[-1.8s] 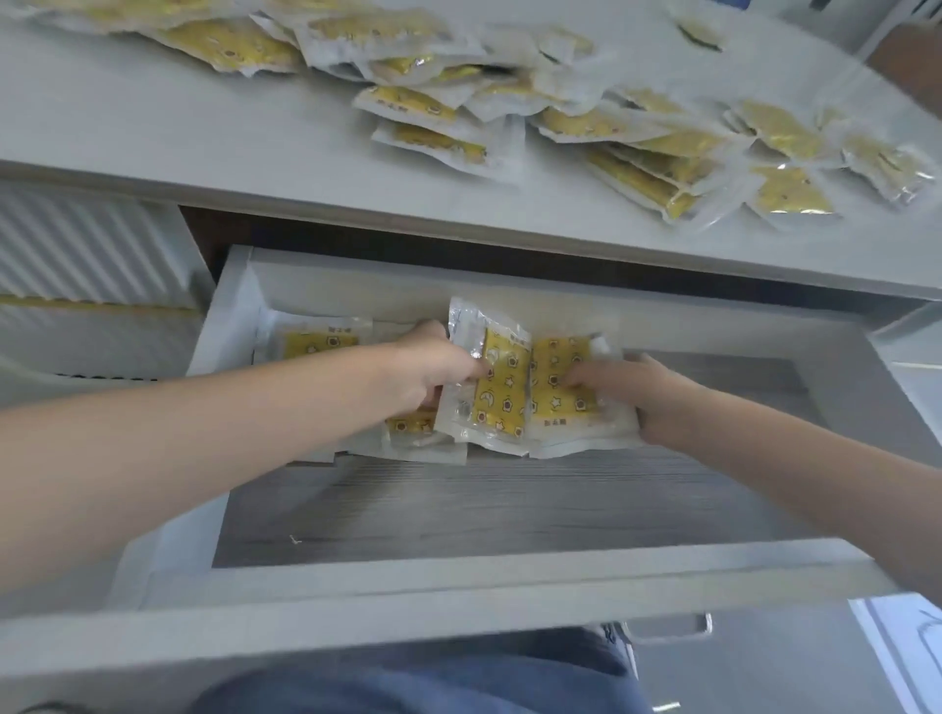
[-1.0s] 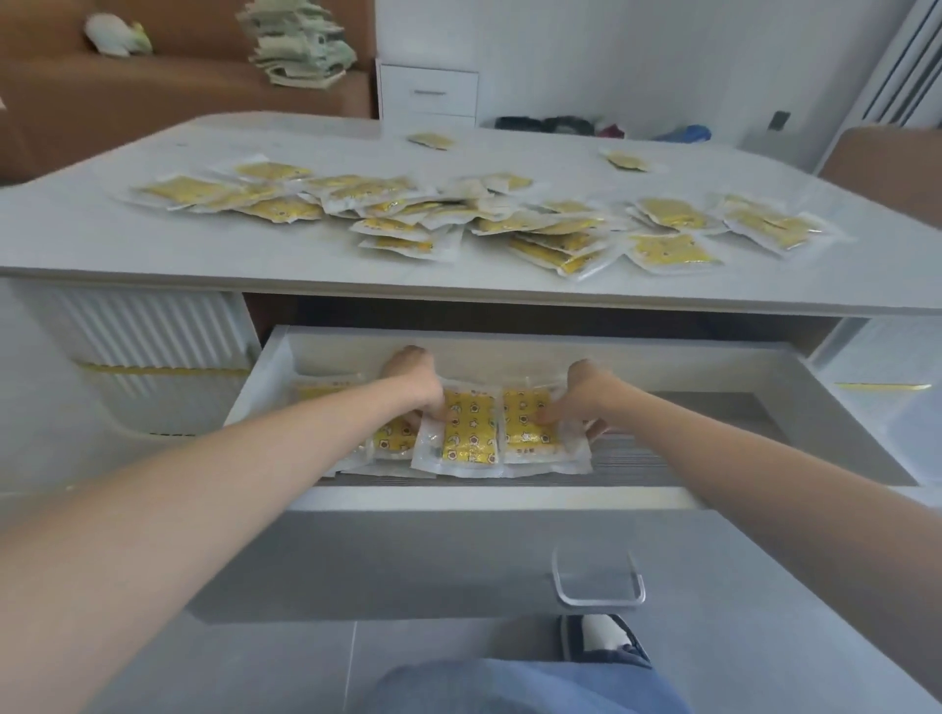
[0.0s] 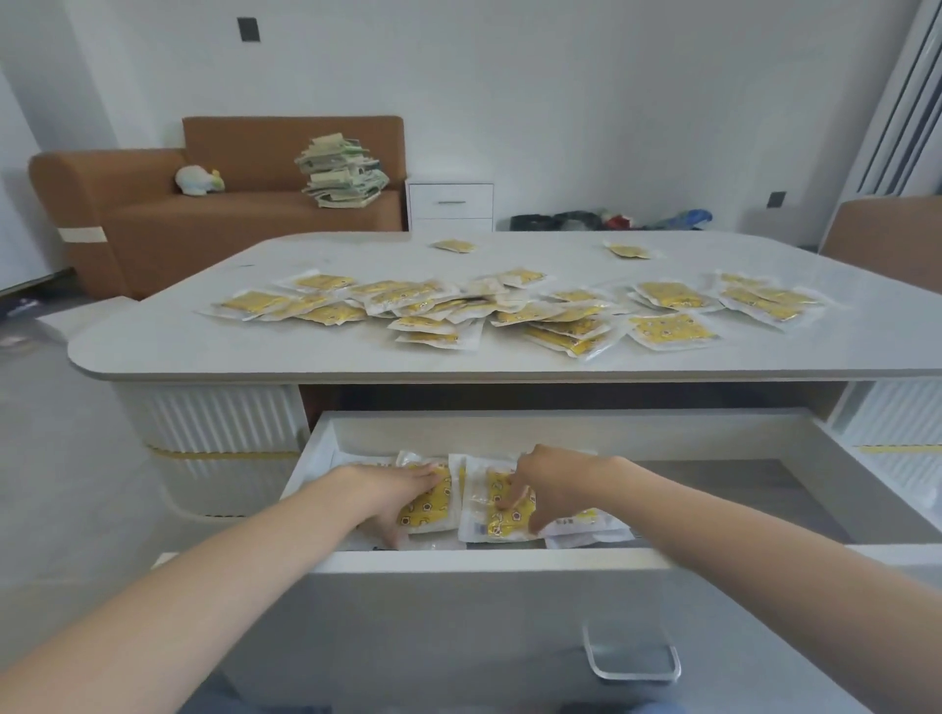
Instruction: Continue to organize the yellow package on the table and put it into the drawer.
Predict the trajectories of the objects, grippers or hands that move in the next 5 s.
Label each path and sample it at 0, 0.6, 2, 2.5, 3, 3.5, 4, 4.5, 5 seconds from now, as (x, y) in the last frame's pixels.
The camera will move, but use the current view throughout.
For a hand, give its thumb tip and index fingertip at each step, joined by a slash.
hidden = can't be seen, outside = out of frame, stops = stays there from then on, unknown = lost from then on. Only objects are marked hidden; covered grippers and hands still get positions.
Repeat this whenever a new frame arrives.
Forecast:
stack of yellow packets: (580, 514) (580, 514) (580, 514) (580, 514) (576, 501) (568, 505) stops
stack of yellow packets: (433, 331) (433, 331) (433, 331) (433, 331) (433, 331) (433, 331) (433, 331) (433, 331) (407, 319)
left hand: (410, 540)/(443, 463) (415, 525)/(432, 473) (435, 554)/(451, 456) (465, 546)/(456, 445) (510, 545)/(522, 455) (510, 546)/(517, 455) (518, 505)/(508, 452) (430, 351)/(428, 344) (390, 323)/(391, 290)
right hand: (522, 526)/(494, 499) (493, 545)/(443, 496) (510, 547)/(459, 474) (540, 540)/(496, 454) (584, 547)/(539, 462) (600, 549)/(543, 462) (564, 504)/(544, 454) (518, 332)/(507, 327) (426, 329)/(416, 321)

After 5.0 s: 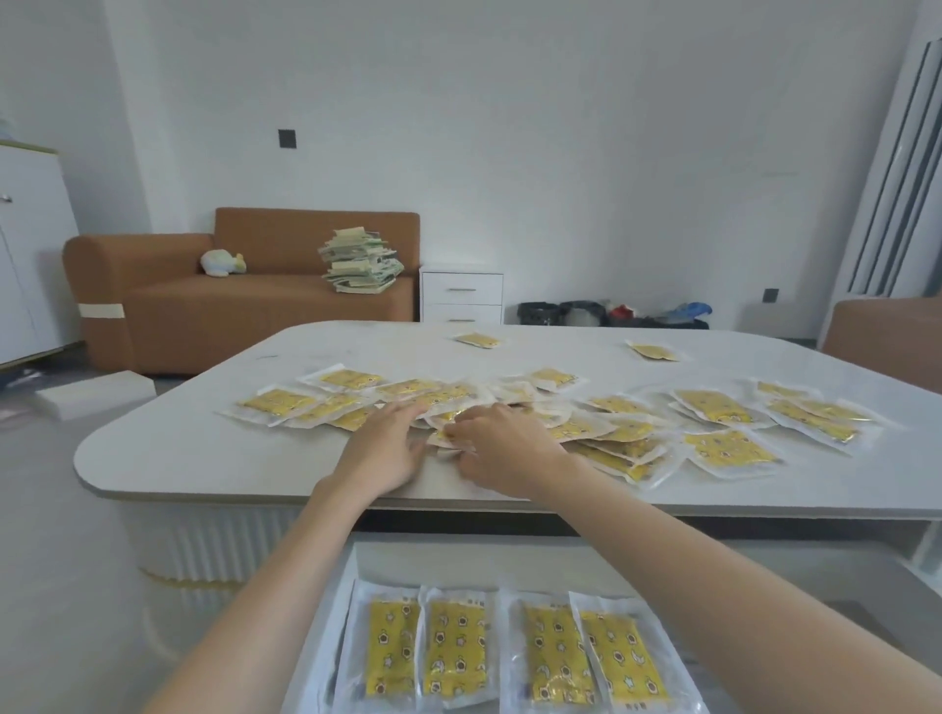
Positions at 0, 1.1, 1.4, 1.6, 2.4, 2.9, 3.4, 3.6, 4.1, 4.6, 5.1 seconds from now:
stack of yellow packets: (445, 431) (483, 409) (455, 396) (465, 403) (410, 366) (252, 394) (180, 430) (170, 431) (161, 437) (168, 435) (184, 421)
stack of yellow packets: (356, 418) (356, 418) (356, 418) (356, 418) (356, 418) (357, 447) (343, 448) (304, 371) (252, 400) (268, 408) (258, 383)
left hand: (427, 435)/(427, 398) (462, 407)/(456, 386) (448, 414)/(420, 430) (424, 398)/(451, 364) (415, 367)/(416, 355) (263, 386)/(244, 366) (191, 418)/(172, 403) (170, 420)/(153, 403) (162, 427)/(142, 407) (168, 426)/(150, 402) (185, 413)/(182, 405)
right hand: (468, 446)/(454, 433) (484, 359)/(479, 366) (496, 350)/(508, 337) (496, 346)/(489, 378) (444, 361)/(453, 384) (362, 462)/(382, 470) (371, 442)/(361, 433) (359, 374)/(346, 359) (262, 397)/(278, 407) (261, 415)/(291, 390) (250, 397)/(286, 387)

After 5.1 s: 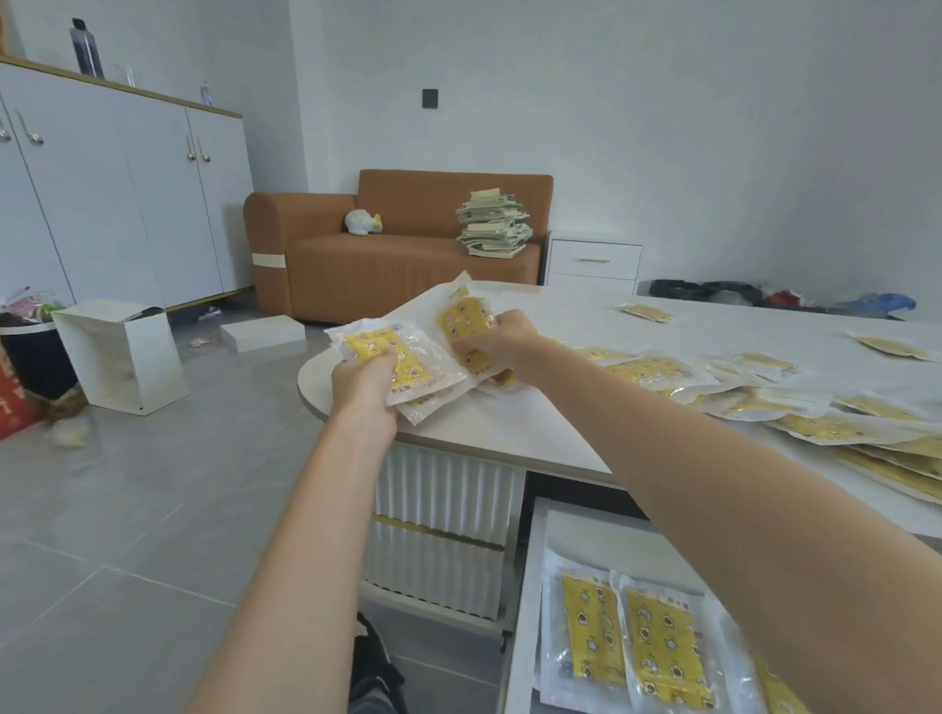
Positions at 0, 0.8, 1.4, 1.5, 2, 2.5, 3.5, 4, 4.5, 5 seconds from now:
stack of yellow packets: (393, 361) (608, 345) (620, 367) (616, 357) (624, 384) (646, 369) (600, 605) (579, 592) (578, 594) (608, 573)
stack of yellow packets: (468, 330) (794, 362) (803, 381) (798, 380) (765, 399) (865, 393) (774, 657) (681, 637) (684, 643) (690, 673)
left hand: (399, 353)/(392, 344) (632, 359)/(607, 340) (653, 377)/(637, 354) (646, 367)/(625, 346) (651, 365)/(632, 363) (676, 352)/(682, 352) (634, 603)/(635, 619) (609, 569)/(605, 571) (611, 585)/(610, 587) (639, 567)/(643, 582)
right hand: (449, 345)/(476, 339) (719, 359)/(741, 326) (755, 397)/(770, 372) (746, 398)/(762, 371) (737, 386)/(738, 382) (800, 369)/(806, 362) (751, 626)/(755, 637) (678, 607)/(702, 620) (679, 616)/(711, 539) (645, 573)/(638, 573)

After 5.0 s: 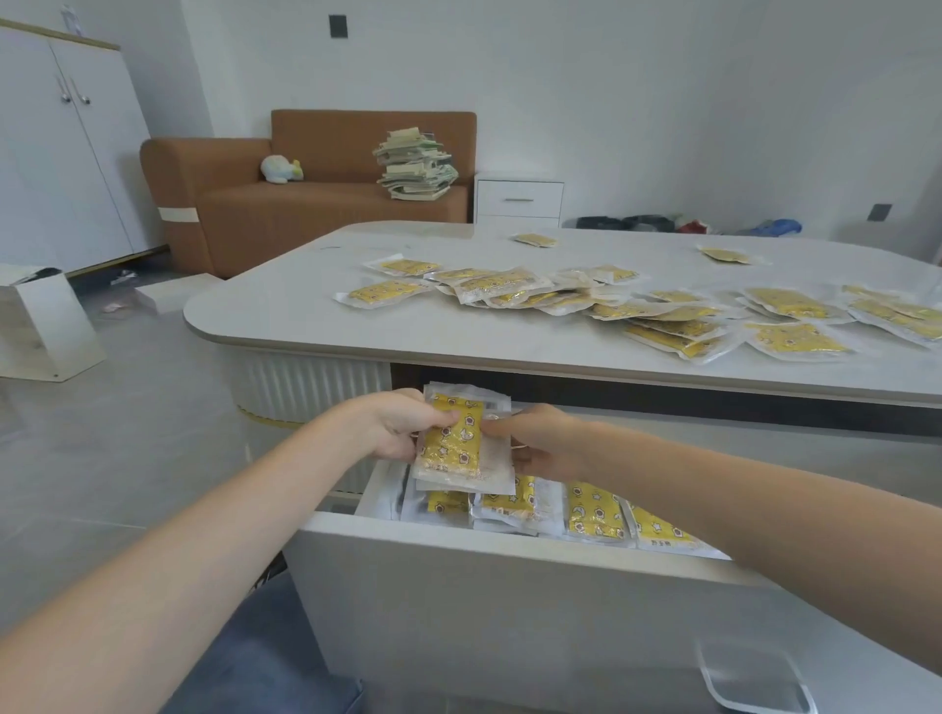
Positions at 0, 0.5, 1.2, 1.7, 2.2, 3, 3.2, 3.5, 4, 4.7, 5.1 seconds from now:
stack of yellow packets: (459, 439) (438, 472) stops
left hand: (465, 422)/(468, 433) (422, 486)/(433, 440) (441, 523)/(478, 445) (448, 522)/(477, 444) (477, 434)/(481, 403) (482, 313)/(478, 278) (463, 281)/(459, 259) (455, 267)/(454, 247) (463, 271)/(452, 301) (480, 279)/(488, 274) (470, 259)/(479, 274)
right hand: (474, 429)/(479, 434) (454, 459)/(471, 449) (517, 533)/(493, 445) (519, 533)/(491, 449) (553, 428)/(554, 425) (562, 292)/(550, 267) (522, 278)/(514, 257) (502, 293)/(496, 285) (509, 285)/(500, 289) (541, 289)/(528, 256) (544, 301)/(526, 293)

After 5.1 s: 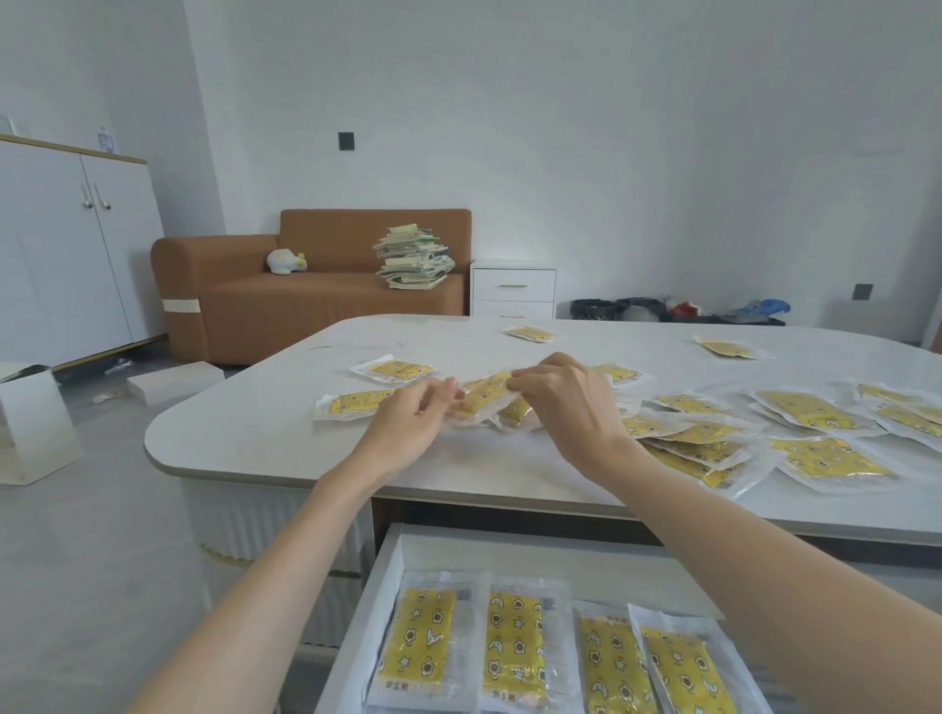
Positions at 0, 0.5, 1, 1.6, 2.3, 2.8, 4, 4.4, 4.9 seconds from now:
stack of yellow packets: (481, 397) (451, 407) (437, 395) (442, 390) (446, 402) (414, 400) (402, 403) stops
stack of yellow packets: hidden hidden hidden hidden (528, 398) (514, 413) (505, 368) (491, 383) (490, 371)
left hand: (459, 378)/(470, 390) (457, 399)/(466, 403) (449, 395)/(429, 366) (457, 386)/(435, 367) (454, 384)/(436, 396) (422, 384)/(410, 386) stops
right hand: (542, 415)/(522, 408) (485, 371)/(464, 363) (475, 374)/(488, 319) (503, 365)/(489, 365) (568, 423)/(543, 386) (529, 420)/(509, 435) (517, 355)/(554, 327) (505, 379)/(525, 370) (471, 380)/(512, 343)

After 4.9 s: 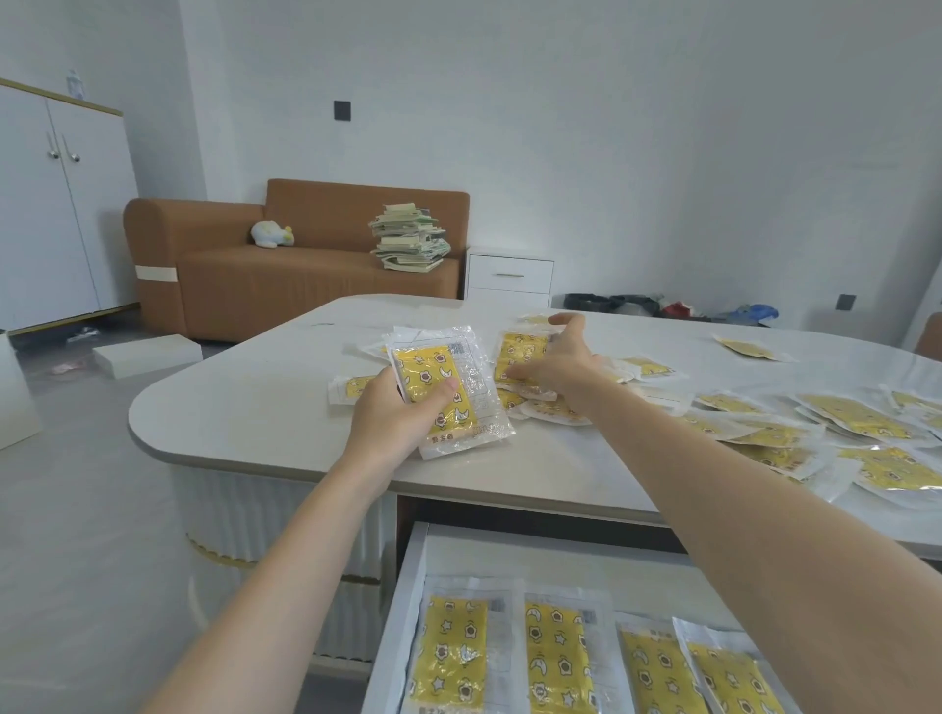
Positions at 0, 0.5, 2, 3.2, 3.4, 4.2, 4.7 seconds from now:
stack of yellow packets: (442, 390) (434, 383) (479, 359) (669, 686) (671, 664) (657, 682) (681, 689)
stack of yellow packets: (524, 359) (531, 339) (592, 378) outside outside (778, 702) outside
left hand: (453, 372)/(447, 368) (443, 366)/(433, 357) (503, 351)/(486, 335) (704, 684)/(660, 709) (678, 646)/(674, 677) (684, 667)/(638, 576) outside/(697, 639)
right hand: (502, 368)/(548, 329) (507, 370)/(567, 305) (580, 397)/(572, 369) outside outside/(813, 713) (783, 712)/(779, 635) outside/(732, 656)

